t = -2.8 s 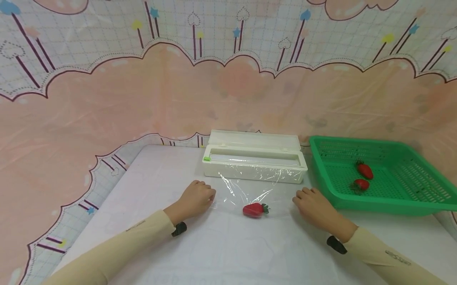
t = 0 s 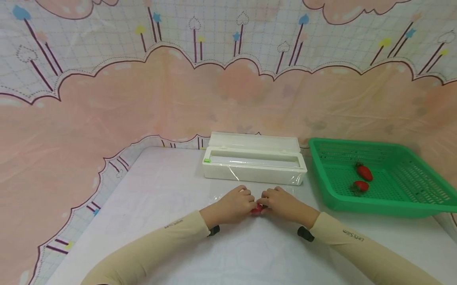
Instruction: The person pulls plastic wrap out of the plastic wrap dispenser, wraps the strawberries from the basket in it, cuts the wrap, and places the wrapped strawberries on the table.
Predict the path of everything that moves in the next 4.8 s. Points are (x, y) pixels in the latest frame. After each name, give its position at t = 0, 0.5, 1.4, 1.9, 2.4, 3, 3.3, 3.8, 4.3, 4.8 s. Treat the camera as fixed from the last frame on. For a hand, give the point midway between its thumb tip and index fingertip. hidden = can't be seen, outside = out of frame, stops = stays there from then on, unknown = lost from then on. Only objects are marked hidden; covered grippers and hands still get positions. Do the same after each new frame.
red strawberry: (256, 209) (256, 209) (253, 204) (253, 202) (252, 200) (254, 195) (253, 192) (254, 187) (255, 184) (253, 182)
sheet of clear plastic wrap: (256, 191) (256, 190) (255, 186) (254, 184) (253, 183) (254, 180) (253, 179) (254, 176) stops
left hand: (247, 208) (244, 210) (245, 202) (242, 201) (243, 200) (243, 194) (243, 190) (244, 185) (243, 181) (240, 180)
right hand: (256, 209) (255, 207) (253, 203) (252, 202) (253, 200) (252, 195) (253, 193) (253, 185) stops

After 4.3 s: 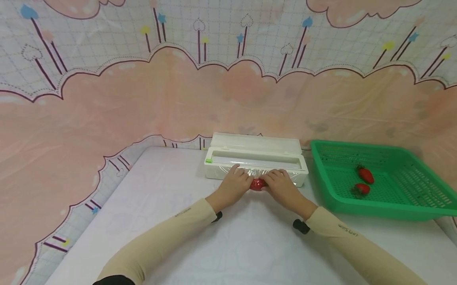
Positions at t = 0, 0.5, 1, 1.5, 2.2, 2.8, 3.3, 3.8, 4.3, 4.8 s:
sheet of clear plastic wrap: (257, 176) (257, 175) (255, 176) (254, 177) (251, 181) (236, 184) stops
left hand: (245, 181) (242, 181) (240, 181) (237, 185) (226, 186) (207, 163) stops
right hand: (256, 184) (256, 183) (254, 184) (254, 185) (254, 191) (222, 171) (206, 167) (206, 163) (205, 161) (219, 162)

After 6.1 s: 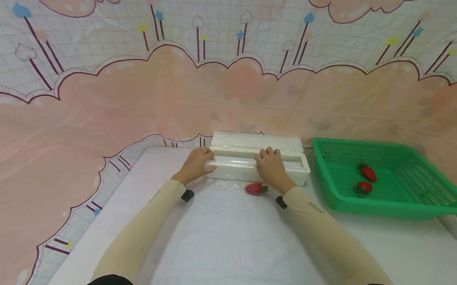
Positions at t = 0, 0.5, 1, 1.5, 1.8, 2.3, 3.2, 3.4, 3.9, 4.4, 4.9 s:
red strawberry: (255, 189) (255, 189) (255, 189) (255, 189) (255, 189) (257, 187) (257, 218) (258, 217) (257, 213) (257, 211) (257, 209)
sheet of clear plastic wrap: (251, 184) (251, 184) (251, 184) (251, 184) (255, 186) (257, 186) (256, 208) stops
left hand: (210, 165) (210, 165) (210, 164) (213, 160) (241, 182) (247, 187) (244, 218) (248, 215) (247, 209) stops
right hand: (254, 160) (279, 163) (297, 163) (291, 164) (262, 185) (257, 186) (256, 216) (257, 215) (256, 212) (255, 208) (256, 207)

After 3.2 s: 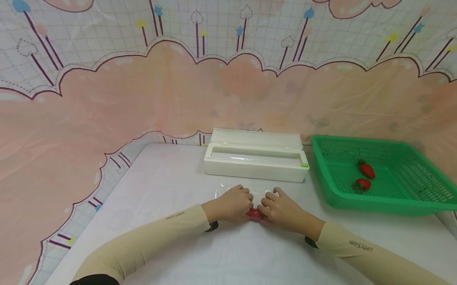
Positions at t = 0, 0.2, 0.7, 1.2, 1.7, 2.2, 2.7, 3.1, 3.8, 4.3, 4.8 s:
red strawberry: (255, 214) (256, 212) (256, 208) (255, 206) (255, 205) (255, 204) (256, 204) (256, 203) (257, 199) (256, 196) (260, 193)
sheet of clear plastic wrap: (255, 204) (256, 204) (255, 202) (255, 202) (255, 202) (255, 202) (256, 202) (256, 203) (259, 201) (258, 198) (260, 197)
left hand: (243, 214) (247, 211) (246, 206) (245, 206) (245, 206) (245, 203) (246, 204) (245, 206) (244, 203) (244, 199) (250, 195)
right hand: (255, 213) (256, 212) (255, 208) (254, 205) (255, 204) (256, 203) (255, 204) (256, 203) (262, 217) (261, 208) (262, 194)

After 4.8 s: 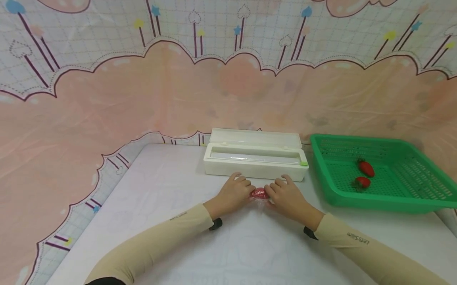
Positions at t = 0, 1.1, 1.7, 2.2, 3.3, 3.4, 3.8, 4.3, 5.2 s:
red strawberry: (259, 193) (257, 189) (255, 189) (258, 188) (213, 178) (205, 176) (177, 176) (165, 184) (163, 180)
sheet of clear plastic wrap: (260, 196) (258, 193) (255, 191) (258, 188) (213, 178) (205, 176) (177, 176) (165, 184) (163, 180)
left hand: (249, 195) (249, 189) (248, 191) (248, 189) (199, 176) (193, 176) (169, 178) (156, 189) (155, 176)
right hand: (262, 194) (256, 191) (257, 188) (257, 187) (214, 178) (205, 179) (181, 178) (166, 183) (161, 171)

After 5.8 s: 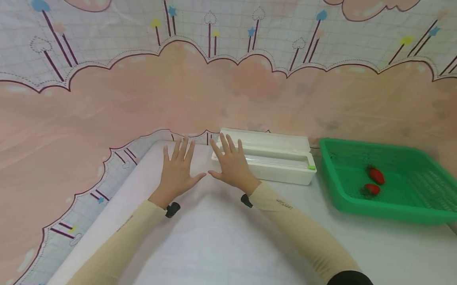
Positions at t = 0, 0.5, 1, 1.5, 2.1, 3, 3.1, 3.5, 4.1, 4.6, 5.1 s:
right hand: (205, 156) (270, 161) (289, 172) (288, 170) (286, 167) (284, 158) (282, 158) (263, 157) (241, 154) (267, 154) (283, 157)

